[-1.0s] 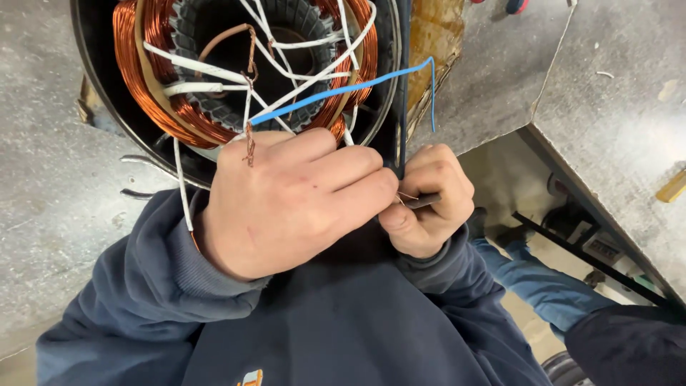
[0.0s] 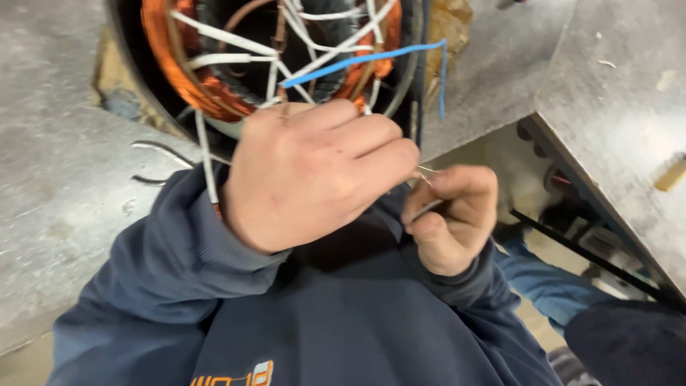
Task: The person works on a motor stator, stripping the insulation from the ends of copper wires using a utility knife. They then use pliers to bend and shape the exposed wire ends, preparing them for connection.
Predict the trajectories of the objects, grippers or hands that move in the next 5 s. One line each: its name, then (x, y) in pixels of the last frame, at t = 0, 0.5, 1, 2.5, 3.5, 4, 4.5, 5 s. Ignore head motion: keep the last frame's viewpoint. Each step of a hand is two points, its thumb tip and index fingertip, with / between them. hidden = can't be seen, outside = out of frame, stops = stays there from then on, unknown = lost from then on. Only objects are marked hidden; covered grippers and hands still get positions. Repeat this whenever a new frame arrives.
small utility knife blade: (424, 211) (417, 189) (406, 199) (427, 219) (502, 95) (514, 43) (504, 30) (506, 52)
white-sleeved lead wire with splayed copper strands: (368, 110) (361, 112) (362, 110) hidden (374, 133) (397, 135) (399, 109) (382, 102)
left hand: (392, 165)/(383, 165) (382, 164)/(372, 168) (391, 169)/(373, 169) (369, 161)/(363, 162) (385, 194)/(410, 179) (378, 241)/(422, 261) (385, 170)/(424, 145) (370, 168)/(401, 139)
right hand: (426, 222)/(439, 186) (420, 209)/(437, 170) (423, 204)/(426, 180) (437, 230)/(454, 173) (517, 92)/(506, 90) (527, 40)/(518, 43) (518, 40)/(525, 29) (383, 182)/(414, 175)

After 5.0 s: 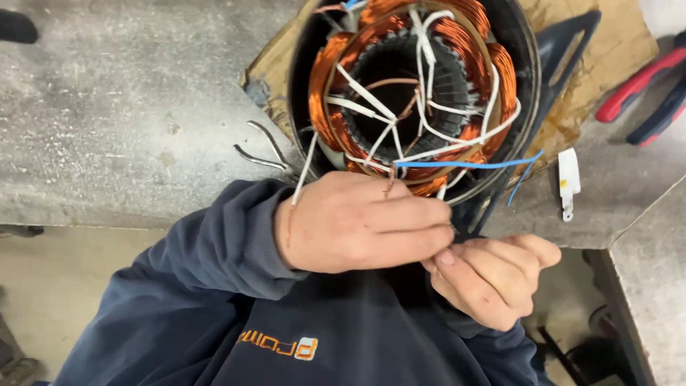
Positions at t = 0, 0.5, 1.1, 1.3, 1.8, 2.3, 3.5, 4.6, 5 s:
white-sleeved copper lead wire: (303, 175) (303, 175) (303, 175) (309, 193) (325, 194) (311, 191) (328, 182) stops
white-sleeved lead wire with splayed copper strands: (442, 193) (445, 205) (449, 221) stops
left hand: (412, 240)/(445, 231) (398, 240)/(425, 232) (297, 242)/(322, 238) (316, 230)/(337, 250) (328, 246)/(314, 267) (311, 243)/(304, 259) (313, 217)/(322, 227) (295, 228)/(297, 228) (310, 229)/(308, 224)
right hand: (415, 249)/(442, 258) (430, 260)/(434, 273) (346, 283)/(353, 284) (344, 270)/(349, 267) (358, 253)/(360, 239) (309, 222)/(278, 204) (334, 239)/(315, 264) (441, 241)/(433, 243) (317, 251)/(321, 238)

